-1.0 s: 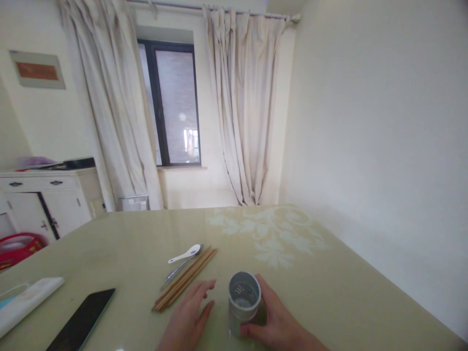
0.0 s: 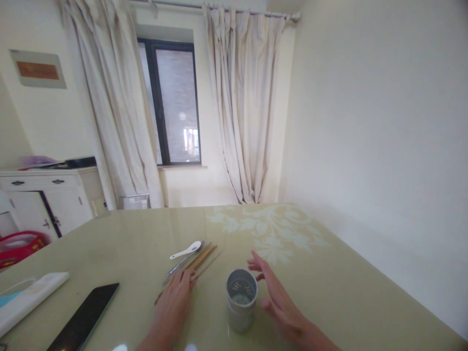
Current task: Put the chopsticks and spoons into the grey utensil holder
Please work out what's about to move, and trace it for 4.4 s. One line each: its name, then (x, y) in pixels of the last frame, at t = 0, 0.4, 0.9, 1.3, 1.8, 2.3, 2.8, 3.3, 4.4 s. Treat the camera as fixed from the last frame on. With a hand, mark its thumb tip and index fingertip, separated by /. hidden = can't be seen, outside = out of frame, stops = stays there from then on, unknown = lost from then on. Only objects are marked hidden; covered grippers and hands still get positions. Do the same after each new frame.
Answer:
wooden chopstick: (192, 278) (254, 232) (244, 263) (239, 271) stops
wooden chopstick: hidden hidden hidden hidden (200, 267) (241, 242) (245, 263) (243, 269) (242, 266)
left hand: (193, 278)/(196, 278) (234, 241)/(239, 249) (193, 270)/(196, 268) (195, 272)/(194, 270) (207, 257)/(204, 262) (220, 239)/(220, 250) (187, 271)/(189, 269) (189, 275)/(190, 272) (227, 246)/(230, 248)
right hand: (268, 304)/(256, 255) (261, 214)/(254, 225) (238, 247)/(243, 244) (233, 250)/(234, 258) (238, 240)/(246, 252) (252, 216)/(252, 226) (242, 236)/(245, 250) (239, 243)/(245, 256) (244, 223)/(242, 227)

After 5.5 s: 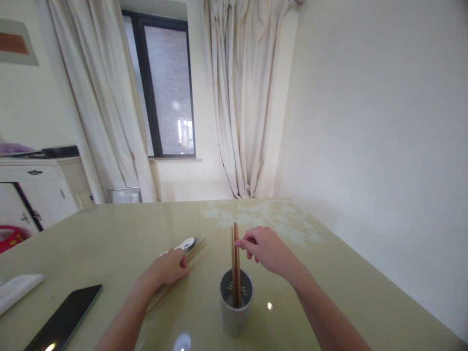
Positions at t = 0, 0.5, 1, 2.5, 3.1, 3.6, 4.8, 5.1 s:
wooden chopstick: (175, 279) (220, 249) (247, 255) hidden hidden hidden hidden hidden
wooden chopstick: hidden hidden hidden (220, 247) (233, 252) (246, 246) hidden hidden
wooden chopstick: hidden hidden hidden hidden (176, 265) (179, 263) (226, 240) (251, 228)
left hand: (183, 272)/(182, 272) (223, 246)/(220, 253) (178, 266)/(180, 265) (224, 255)/(216, 250) (180, 254)/(180, 256) (176, 265)/(180, 263) (225, 245)/(224, 243) (217, 229)/(216, 225)
right hand: (237, 240)/(247, 257) (237, 225)/(232, 232) (248, 224)/(253, 238) (238, 226)/(233, 229) (244, 228)/(242, 236) (256, 218)/(254, 227) (238, 223)/(231, 223) (261, 210)/(251, 212)

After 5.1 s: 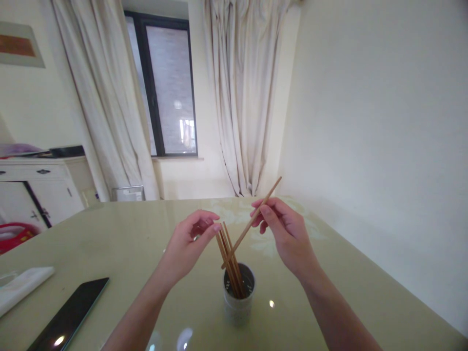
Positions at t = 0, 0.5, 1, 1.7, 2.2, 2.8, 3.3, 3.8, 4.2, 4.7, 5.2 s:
wooden chopstick: (252, 222) (243, 246) (241, 258) (243, 258) (244, 259) hidden hidden hidden hidden hidden hidden
metal spoon: hidden (179, 253) (179, 253) (179, 253) (184, 251) (222, 228) (241, 265) (239, 272) (237, 273) (236, 272) (228, 275)
metal spoon: hidden hidden hidden hidden hidden hidden (188, 252) (201, 254) (229, 233) (260, 236) (247, 254)
left hand: (219, 224)/(217, 221) (232, 237)/(223, 221) (241, 244)/(239, 237) (184, 236)/(185, 239) (178, 257)/(181, 257) (223, 243)/(218, 243) (186, 258)/(187, 257) (189, 261)/(189, 263) (223, 238)/(218, 242) (239, 257)/(243, 260) (228, 257)/(226, 261)
right hand: (262, 205)/(252, 207) (241, 230)/(240, 237) (241, 237)/(242, 248) (241, 238)/(248, 252) (241, 237)/(252, 248) (239, 221)/(240, 226) (239, 244)/(240, 254) (238, 246)/(239, 252) (240, 223)/(237, 221) (264, 214)/(262, 223) (247, 235)/(248, 248)

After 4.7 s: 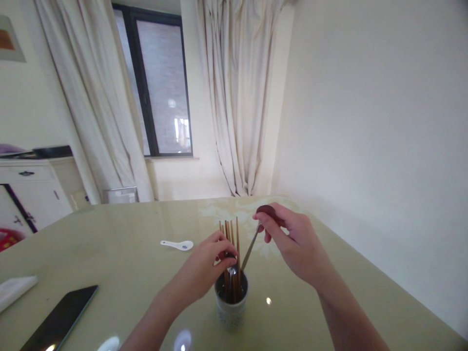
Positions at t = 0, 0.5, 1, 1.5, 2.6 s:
metal spoon: (254, 239) (243, 256) (244, 262) (243, 263) hidden
white ceramic spoon: (178, 245) (178, 245) (178, 246) (185, 217) (239, 278)
left hand: (235, 259)/(238, 262) (223, 260)/(221, 264) (172, 253)/(180, 244) (189, 220)/(188, 222) (226, 258)/(226, 263)
right hand: (259, 215)/(257, 225) (243, 237)/(244, 250) (243, 244)/(248, 258) (242, 228)/(242, 234) (238, 258)/(234, 260)

